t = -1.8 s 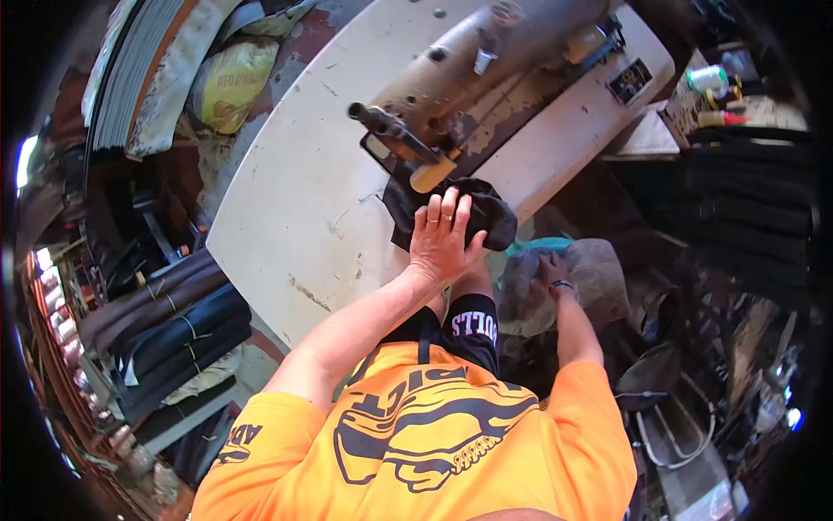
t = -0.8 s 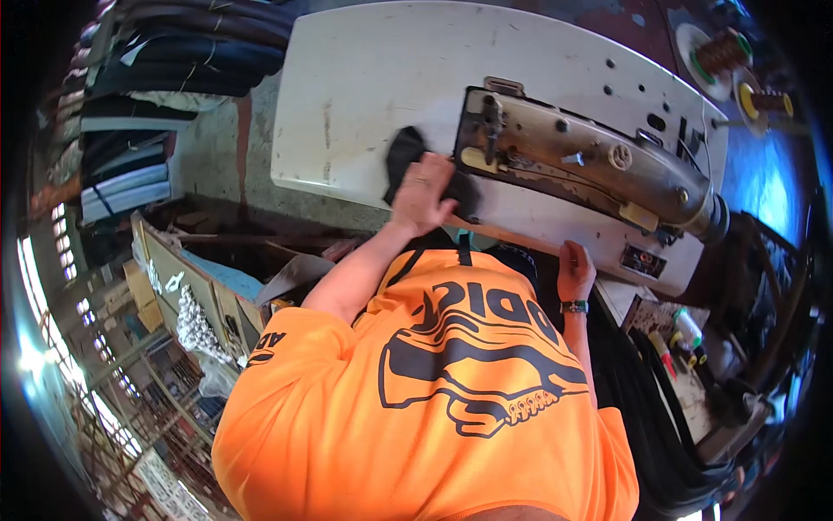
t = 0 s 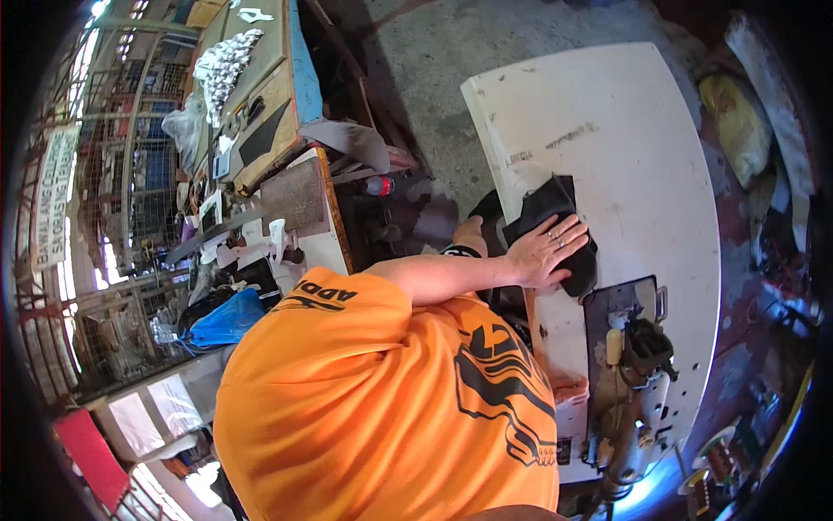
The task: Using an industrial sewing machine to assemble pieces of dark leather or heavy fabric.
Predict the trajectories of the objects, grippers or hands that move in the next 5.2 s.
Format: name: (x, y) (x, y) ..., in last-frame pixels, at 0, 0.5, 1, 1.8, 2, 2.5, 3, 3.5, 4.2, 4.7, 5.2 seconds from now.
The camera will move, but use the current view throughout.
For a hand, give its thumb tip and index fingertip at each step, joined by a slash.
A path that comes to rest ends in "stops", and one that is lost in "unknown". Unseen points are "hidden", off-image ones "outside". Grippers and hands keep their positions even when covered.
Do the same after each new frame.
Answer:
black cloth rag: (557, 234) (607, 154) (606, 135) stops
small white fan with black motor: (260, 237) (260, 237) (260, 237) (246, 236) (244, 236) (249, 233) (244, 221) (252, 217) (214, 225) stops
brown rectangular slab: (294, 198) (294, 198) (294, 198) (296, 207) (294, 214) (299, 238) (279, 231) stops
left hand: (567, 275)/(586, 238) (641, 191)/(647, 144) (377, 240)/(369, 229) (300, 246)/(294, 252) (294, 252)/(284, 254) (282, 245)/(271, 245) (283, 241)/(274, 240) (278, 248)/(275, 247) (351, 207)/(347, 201) (517, 292)/(515, 286) (501, 287)/(502, 283)
right hand: (538, 365)/(552, 365) (575, 314)/(590, 308) (525, 214)/(529, 196) (343, 192)/(339, 167) (352, 213)/(349, 188) (350, 266)/(364, 263) (326, 258)/(341, 258) (321, 263)/(333, 258) (374, 208)/(377, 196) (570, 289)/(585, 273) (557, 314)/(578, 304)

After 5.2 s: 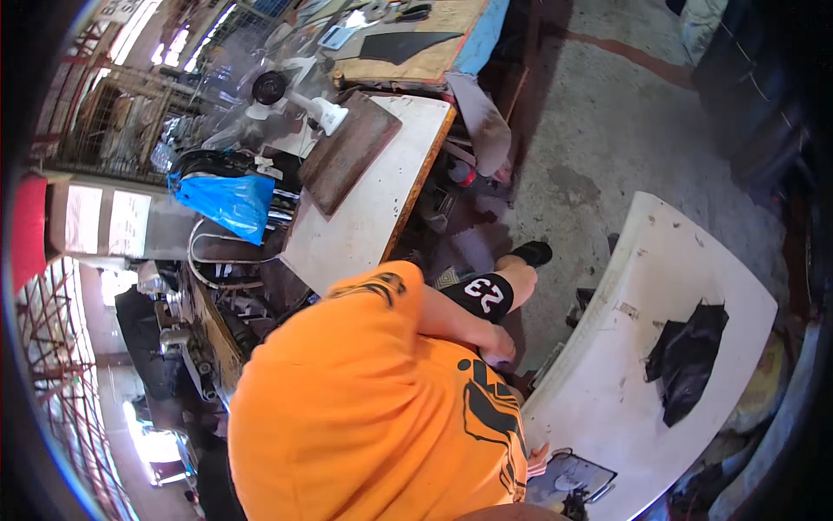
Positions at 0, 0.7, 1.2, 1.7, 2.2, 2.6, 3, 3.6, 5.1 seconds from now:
black cloth rag: (686, 361) (686, 361) (686, 361) (686, 361) (686, 361) (686, 361) (686, 361) (686, 361) (516, 486)
brown rectangular slab: (349, 152) (338, 155) (332, 164) (358, 180) (358, 180) (358, 180) (358, 180) (358, 180) hidden
left hand: (499, 366)/(502, 361) (406, 168)/(379, 139) (407, 176)/(381, 146) (494, 296)/(503, 287) (475, 369)/(486, 360) (483, 398)/(496, 395) (512, 430)/(525, 431) (497, 371)/(504, 362) (490, 461)/(516, 483)
right hand: (528, 436)/(549, 441) (536, 433)/(555, 440) (540, 432)/(558, 439) (528, 431)/(548, 437) (517, 432)/(543, 439) (517, 429)/(544, 433) (516, 425)/(540, 430) (498, 476)/(504, 484) (494, 468)/(511, 485)

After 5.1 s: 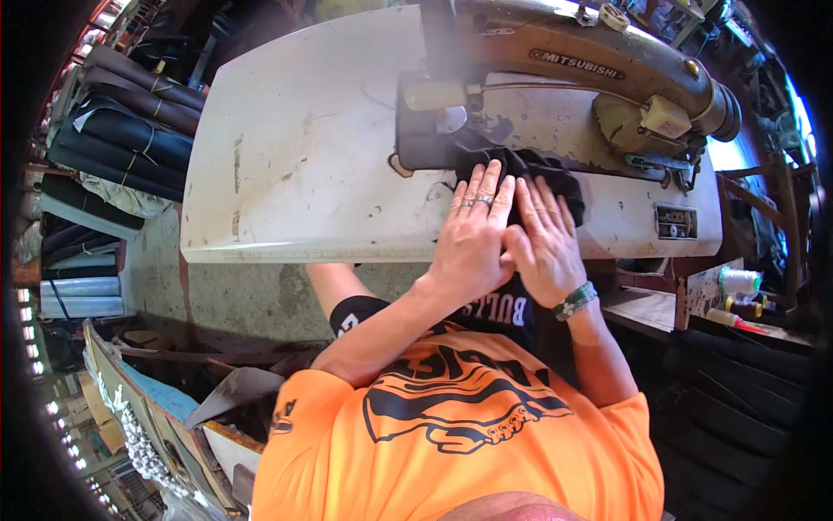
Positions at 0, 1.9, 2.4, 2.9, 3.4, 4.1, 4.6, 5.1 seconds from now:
black cloth rag: (521, 176) (360, 27) (233, 211) (412, 125) (428, 127) (307, 195) (497, 103) (510, 115)
left hand: (513, 242)/(511, 180) (375, 11)/(378, 9) (248, 221)/(243, 205) (395, 106)/(401, 91) (418, 112)/(414, 88) (319, 233)/(310, 206) (409, 140)/(407, 105) (404, 139)/(395, 113)
right hand: (508, 231)/(524, 184) (570, 213)/(580, 178) (554, 202)/(566, 171) (493, 184)/(496, 155) (480, 131)/(481, 110) (449, 223)/(443, 189) (500, 136)/(488, 107) (536, 96)/(541, 78)

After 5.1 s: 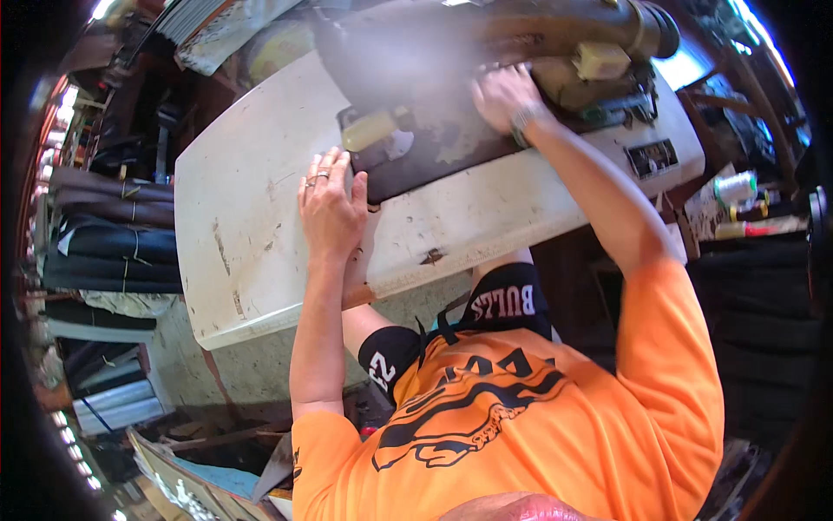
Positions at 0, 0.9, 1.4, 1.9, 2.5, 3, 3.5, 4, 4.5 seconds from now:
black cloth rag: (455, 115) (488, 130) (479, 148) (387, 201) (336, 290) (384, 281) (370, 156) (359, 207) (286, 150)
left hand: (363, 172)/(347, 150) (312, 168)/(296, 153) (237, 223)/(230, 216) (235, 255)/(230, 247) (217, 311)/(235, 285) (336, 251)/(336, 259) (373, 139)/(364, 126) (344, 186)/(339, 172) (244, 137)/(243, 128)
right hand: (473, 87)/(473, 68) (482, 186)/(473, 146) (466, 208)/(463, 167) (411, 256)/(400, 220) (350, 238)/(318, 262) (418, 256)/(397, 245) (464, 95)/(456, 87) (433, 80)/(432, 74) (425, 66)/(420, 59)

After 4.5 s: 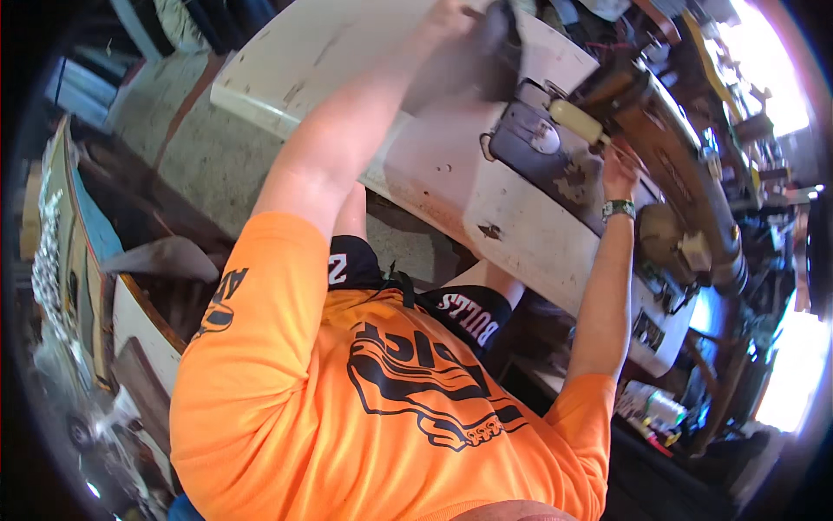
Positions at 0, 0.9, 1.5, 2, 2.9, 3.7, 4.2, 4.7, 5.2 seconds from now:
black cloth rag: (471, 63) (537, 169) (536, 169) (507, 160) (486, 69) (543, 155) (541, 150) (535, 158) (527, 148)
left hand: (466, 21)/(470, 15) (569, 126)/(574, 138) (559, 130)/(577, 138) (546, 126)/(556, 118) (456, 11)/(467, 16) (558, 110)/(549, 122) (554, 108)/(562, 117) (549, 108)/(552, 128) (546, 101)/(541, 125)
right hand: (602, 143)/(603, 135) (605, 187)/(610, 180) (594, 184)/(597, 179) (597, 161)/(595, 154) (592, 155)/(595, 164) (600, 182)/(599, 187) (602, 189)/(603, 187) (599, 176)/(600, 173) (510, 199)/(531, 179)

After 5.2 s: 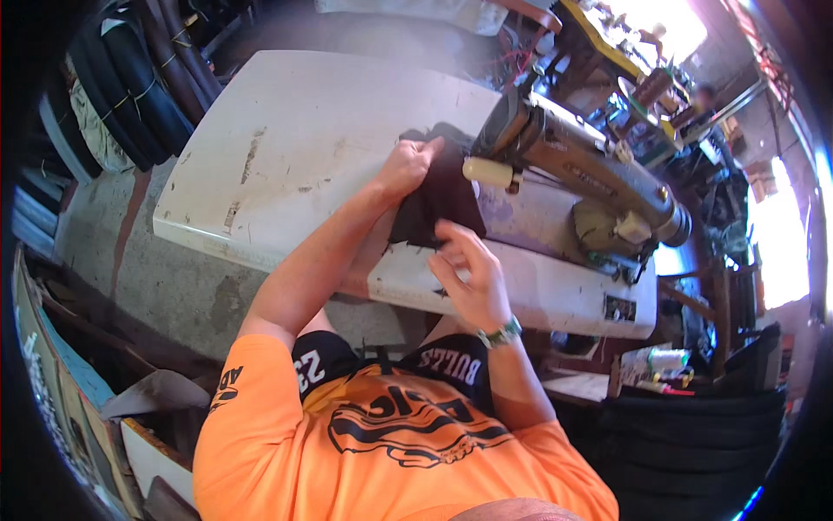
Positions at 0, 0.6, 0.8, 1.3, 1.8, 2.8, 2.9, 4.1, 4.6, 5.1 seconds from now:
black cloth rag: (439, 193) (432, 167) (452, 166) (450, 172) (441, 170) (439, 175) (437, 173) (438, 155) (440, 157) (431, 158)
left hand: (440, 142)/(444, 165) (442, 156)/(441, 152) (462, 153)/(465, 157) (459, 150)/(457, 159) (458, 148)/(458, 160) (458, 153)/(456, 170) (459, 157)/(460, 170) (453, 174)/(461, 158) (452, 147)/(443, 155) (450, 162)/(440, 155)
right hand: (439, 253)/(452, 225) (444, 159)/(444, 171) (474, 159)/(468, 160) (472, 164)/(461, 157) (459, 170)/(456, 166) (449, 182)/(446, 179) (448, 183)/(447, 180) (444, 182)/(449, 168) stops

